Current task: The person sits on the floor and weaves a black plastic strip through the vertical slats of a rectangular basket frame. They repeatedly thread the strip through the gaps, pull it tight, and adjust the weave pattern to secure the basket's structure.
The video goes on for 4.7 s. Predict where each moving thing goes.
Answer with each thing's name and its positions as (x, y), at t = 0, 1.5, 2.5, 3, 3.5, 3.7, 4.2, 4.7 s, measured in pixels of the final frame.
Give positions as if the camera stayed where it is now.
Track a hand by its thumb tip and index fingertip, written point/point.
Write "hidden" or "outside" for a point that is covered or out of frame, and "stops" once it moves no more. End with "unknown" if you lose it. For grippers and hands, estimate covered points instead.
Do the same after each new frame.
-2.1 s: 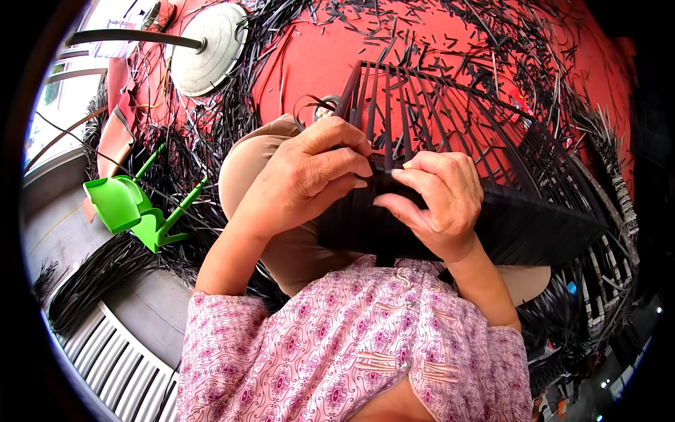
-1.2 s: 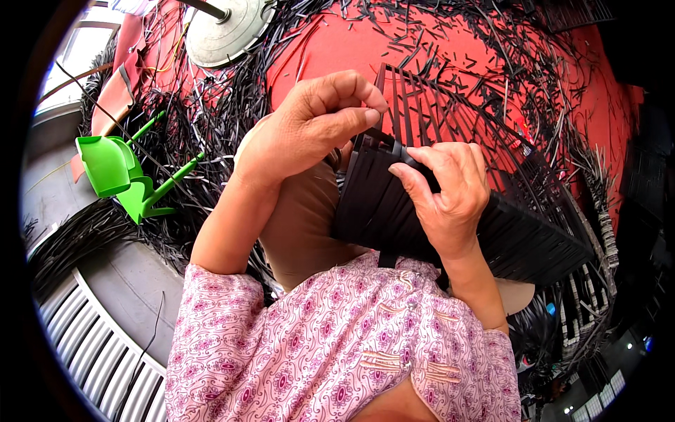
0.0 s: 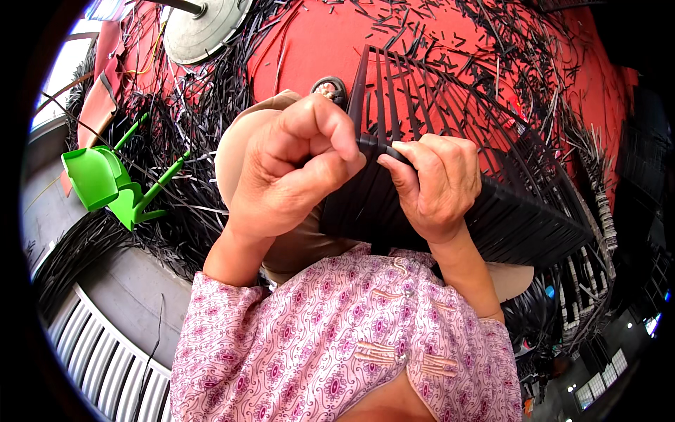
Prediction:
black woven basket frame: (459, 174) (500, 223) (500, 138) (452, 84) (451, 80) (454, 81) (454, 86) (457, 88)
black plastic edging strip: (378, 148) (356, 141) hidden hidden hidden hidden hidden hidden
long black plastic strip: hidden hidden hidden (568, 171) (568, 143) (572, 147) (571, 152) (571, 154)
left hand: (346, 157)/(340, 157) (308, 125)/(309, 109) (503, 54)/(483, 18) outside outside outside outside outside
right hand: (383, 154)/(402, 143) (399, 192)/(418, 162) (561, 196)/(557, 203) (561, 195)/(566, 183) (574, 164)/(574, 162) (583, 176)/(584, 170) (581, 188)/(583, 180) (584, 191)/(588, 184)

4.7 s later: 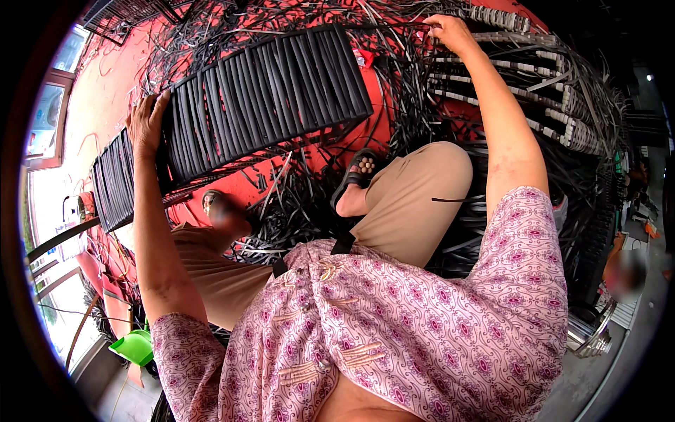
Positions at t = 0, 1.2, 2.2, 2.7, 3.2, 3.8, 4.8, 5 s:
black woven basket frame: (241, 114) (239, 116) (237, 115) (236, 125) (237, 139) (232, 168) (205, 207) (202, 209)
long black plastic strip: (374, 25) (375, 25) (376, 24) (388, 31) (408, 136) (353, 244) stops
left hand: (161, 107)/(167, 90) (163, 102)/(163, 91) (162, 104)/(167, 90) (165, 111)/(159, 106) (169, 125)/(159, 120) (173, 149)/(163, 142) (166, 173)/(159, 154) (164, 174)/(161, 154)
right hand: (426, 29)/(423, 20) (440, 27)/(427, 19) (436, 30)/(430, 19) (451, 40)/(448, 35) (453, 156)/(451, 164) (425, 154)/(429, 143) (258, 166)/(256, 157) (222, 171)/(210, 153)

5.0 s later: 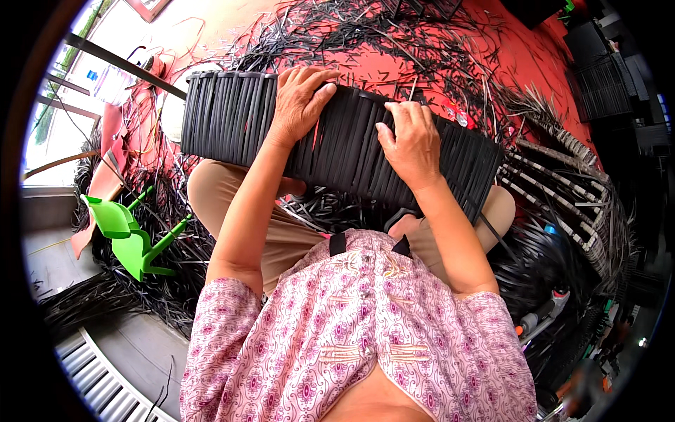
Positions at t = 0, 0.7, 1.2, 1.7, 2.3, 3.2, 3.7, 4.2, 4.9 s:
black woven basket frame: (340, 137) (327, 135) (318, 136) (306, 134) (302, 131) (291, 133) (289, 137) (300, 135) (291, 140)
black plastic edging strip: hidden hidden hidden hidden hidden (195, 83) (204, 81) (237, 77) (230, 80)
left hand: (332, 87)/(336, 72) (363, 157)/(356, 114) (318, 128)/(298, 87) (277, 122)/(248, 90) (236, 124)/(212, 98) (195, 81)/(198, 74) (197, 76)/(201, 64) (208, 84)/(212, 75) (211, 80)/(215, 77)
right hand: (383, 123)/(390, 105) (381, 136)/(382, 125) (381, 136)/(382, 127) (382, 135)/(383, 126) (384, 137)/(386, 128) (385, 140)/(387, 131) (383, 141)/(385, 134) (248, 84)/(253, 64) (243, 80)/(250, 78)

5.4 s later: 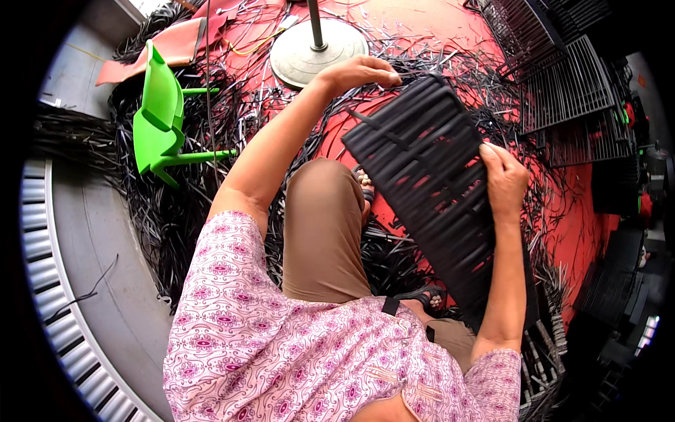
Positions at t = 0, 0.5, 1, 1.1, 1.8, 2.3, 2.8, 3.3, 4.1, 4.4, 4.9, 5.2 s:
black woven basket frame: (448, 200) (493, 217) (490, 219) (490, 217) (469, 194) (446, 215) (449, 235) (452, 245) (446, 243) (445, 243) (448, 245) (460, 229)
black plastic edging strip: (427, 78) (505, 118) (502, 136) (501, 135) (464, 94) (447, 123) (461, 153) (478, 191) (473, 189) (473, 199) (471, 203) (466, 209)
left hand: (396, 75)/(398, 84) (400, 103)/(401, 104) (392, 122)/(389, 122) (392, 120)/(388, 121) (349, 31)/(350, 31) (428, 93)/(426, 95) (458, 130)/(463, 125) (467, 171)/(465, 164) (457, 157)/(452, 151) (458, 171)/(455, 159) (452, 169)/(449, 159) (436, 187)/(453, 160)
right hand: (487, 147)/(487, 142) (593, 226)/(579, 225) (590, 231)/(578, 223) (589, 233)/(577, 222) (502, 142)/(499, 140) (460, 150)/(465, 140) (469, 174)/(468, 165) (494, 207)/(489, 202) (489, 217)/(486, 216) (486, 233)/(490, 227) (482, 238)/(489, 233) (476, 245)/(489, 236)

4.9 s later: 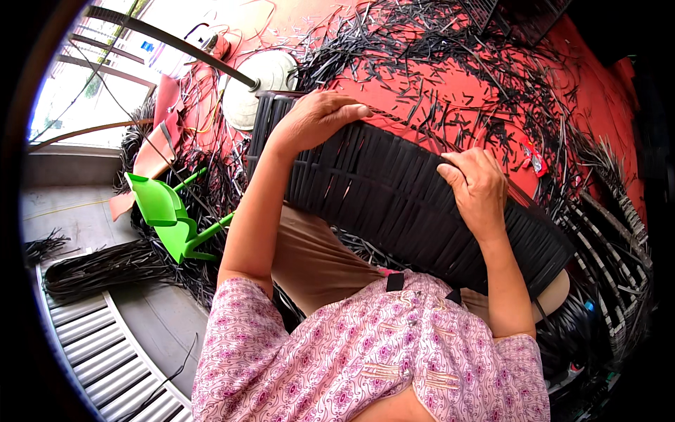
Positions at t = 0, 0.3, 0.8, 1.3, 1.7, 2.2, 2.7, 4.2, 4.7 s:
black woven basket frame: (406, 195) (407, 173) (414, 167) (431, 204) (441, 219) (452, 227) (462, 237) (485, 246) (440, 221)
black plastic edging strip: (406, 139) (403, 149) (407, 151) (450, 165) (463, 176) (494, 195) (513, 208) (560, 244) (555, 238)
left hand: (362, 121)/(361, 113) (358, 148)/(363, 112) (358, 151)/(363, 123) (412, 167)/(417, 138) (436, 175)/(446, 156) (460, 175)/(457, 163) (498, 208)/(496, 193) (550, 238)/(544, 227) (554, 242)/(548, 231)
right hand: (441, 168)/(450, 158) (441, 179)/(452, 161) (441, 178)/(451, 162) (475, 194)/(489, 174) (479, 194)/(486, 188) (531, 211)/(534, 205) (527, 220)/(527, 216) (571, 249)/(571, 246) (564, 241)/(560, 235)

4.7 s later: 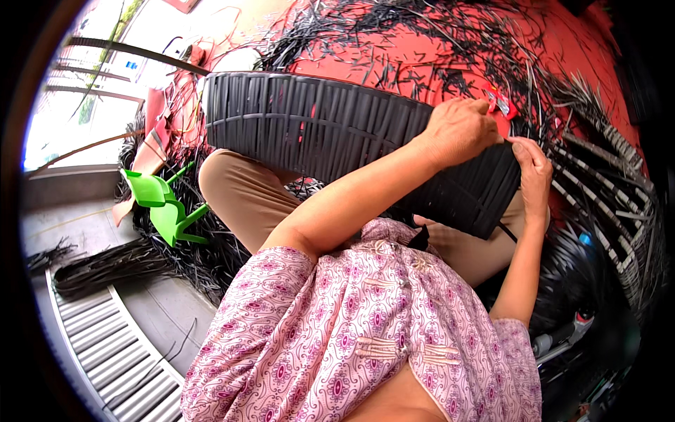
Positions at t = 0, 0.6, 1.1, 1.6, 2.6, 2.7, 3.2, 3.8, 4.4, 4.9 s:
black woven basket frame: (364, 142) (339, 125) (334, 125) (344, 124) (389, 116) (398, 119) (413, 125) (409, 123) (411, 129) (399, 131)
left hand: (499, 141)/(490, 133) (355, 176)/(348, 135) (303, 152)/(291, 119) (275, 68)/(274, 55) (309, 35)/(314, 26) (327, 38)/(334, 28) (422, 73)/(419, 57) (420, 70)/(414, 54) (434, 86)/(432, 63) (446, 86)/(451, 62)
right hand: (517, 144)/(513, 141) (391, 166)/(393, 144) (421, 182)/(427, 166) (529, 171)/(543, 164) (512, 208)/(523, 201) (506, 231)/(511, 222) (463, 292)/(458, 291) (454, 295)/(450, 296) (461, 310)/(457, 313) (481, 289)/(476, 288)

